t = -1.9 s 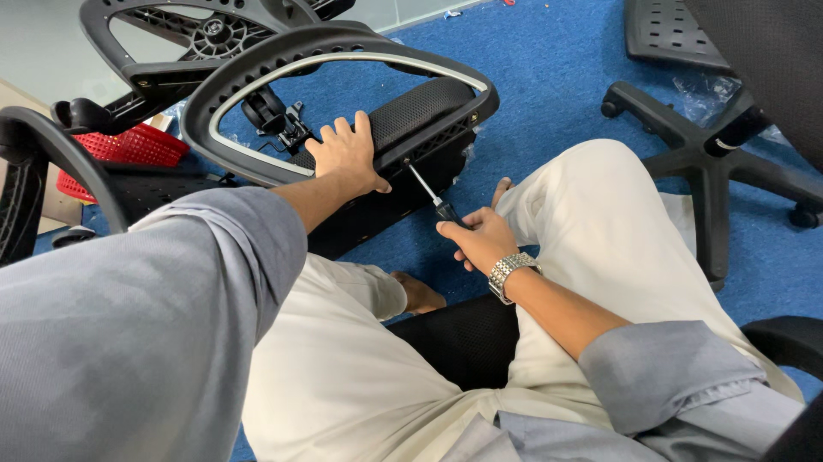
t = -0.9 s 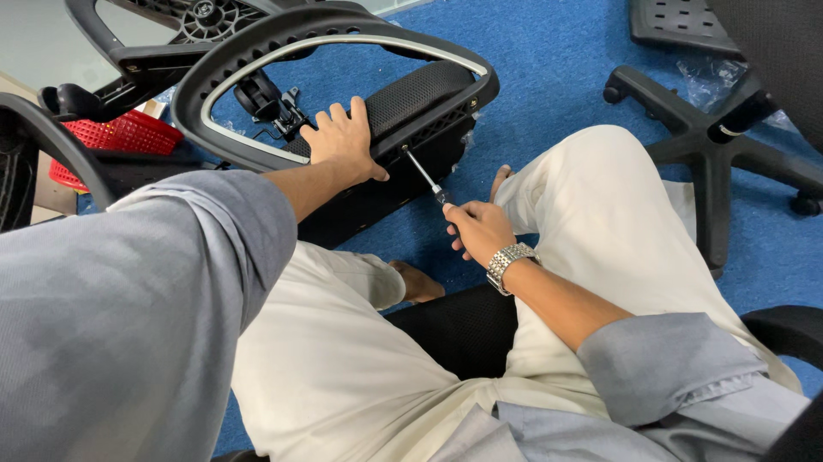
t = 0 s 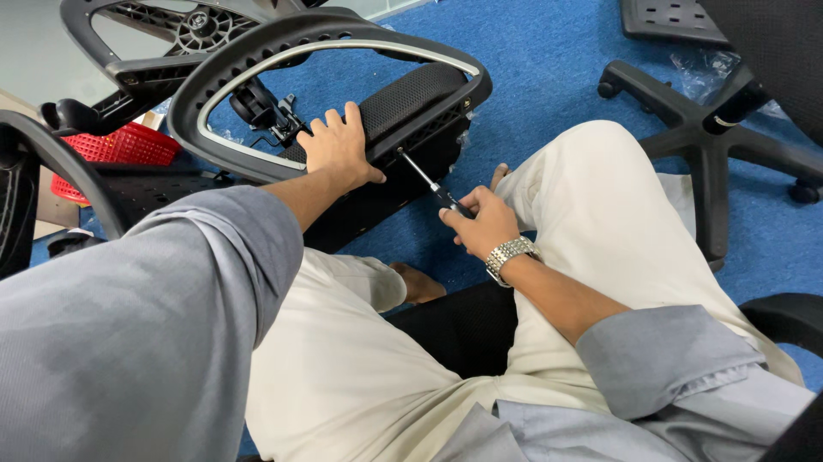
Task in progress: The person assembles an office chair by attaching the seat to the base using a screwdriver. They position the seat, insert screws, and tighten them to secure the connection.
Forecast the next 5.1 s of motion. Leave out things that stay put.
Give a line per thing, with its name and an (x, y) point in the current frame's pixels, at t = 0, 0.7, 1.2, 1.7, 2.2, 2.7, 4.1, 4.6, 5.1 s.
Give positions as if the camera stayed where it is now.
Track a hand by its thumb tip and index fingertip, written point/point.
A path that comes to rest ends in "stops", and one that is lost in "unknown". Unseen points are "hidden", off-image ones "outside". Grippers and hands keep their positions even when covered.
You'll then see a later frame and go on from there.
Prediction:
right hand: (442, 212)/(460, 212) (440, 206)/(444, 223) (442, 204)/(448, 225) (442, 205)/(453, 225) (436, 206)/(451, 223) (430, 208)/(443, 220) (431, 203)/(443, 214) (434, 189)/(439, 206) (432, 186)/(427, 209)

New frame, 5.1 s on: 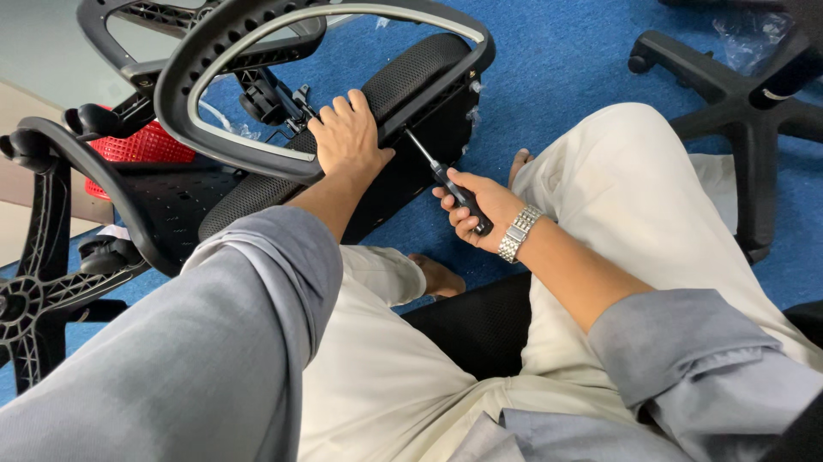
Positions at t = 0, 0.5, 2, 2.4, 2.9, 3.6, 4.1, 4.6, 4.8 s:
black mesh chair seat with loop armrest: (363, 118) (362, 119) (362, 117) (362, 118) (355, 122) (336, 128) (335, 134) (318, 143) (314, 140)
left hand: (393, 159)/(351, 100) (392, 155)/(355, 101) (395, 156)/(352, 99) (396, 157)/(350, 97) (394, 158)/(352, 101) (391, 160)/(350, 98) (382, 161)/(348, 102) (374, 172)/(341, 109) (373, 172)/(337, 107)
right hand: (447, 173)/(443, 197) (446, 183)/(453, 205) (450, 177)/(458, 189) (456, 175)/(465, 191) (454, 183)/(470, 187) (459, 185)/(477, 182) (444, 201)/(467, 182) (446, 207)/(465, 196) (438, 199)/(456, 202)

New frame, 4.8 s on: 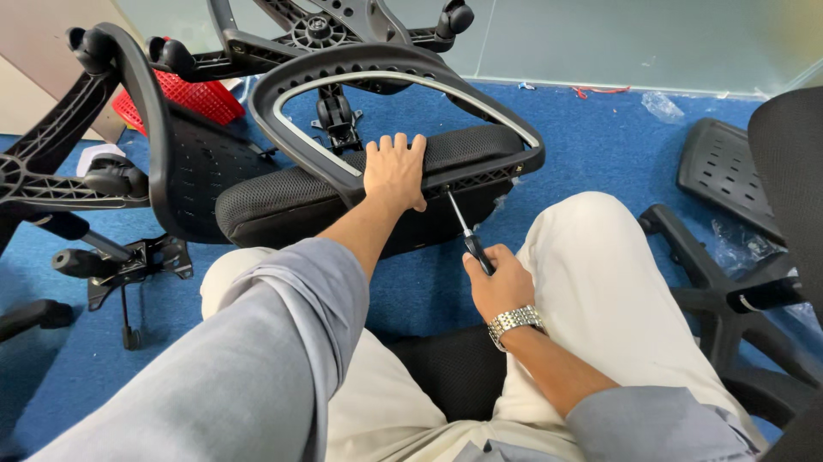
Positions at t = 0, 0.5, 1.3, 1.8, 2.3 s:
black mesh chair seat with loop armrest: (383, 163) (387, 157) (400, 154) stops
left hand: (418, 210)/(415, 147) (416, 207)/(411, 144) (443, 190)/(416, 147) stops
right hand: (467, 257)/(479, 266) (473, 243)/(473, 256) (478, 232)/(470, 251) (472, 237)/(470, 264) (467, 241)/(474, 258)

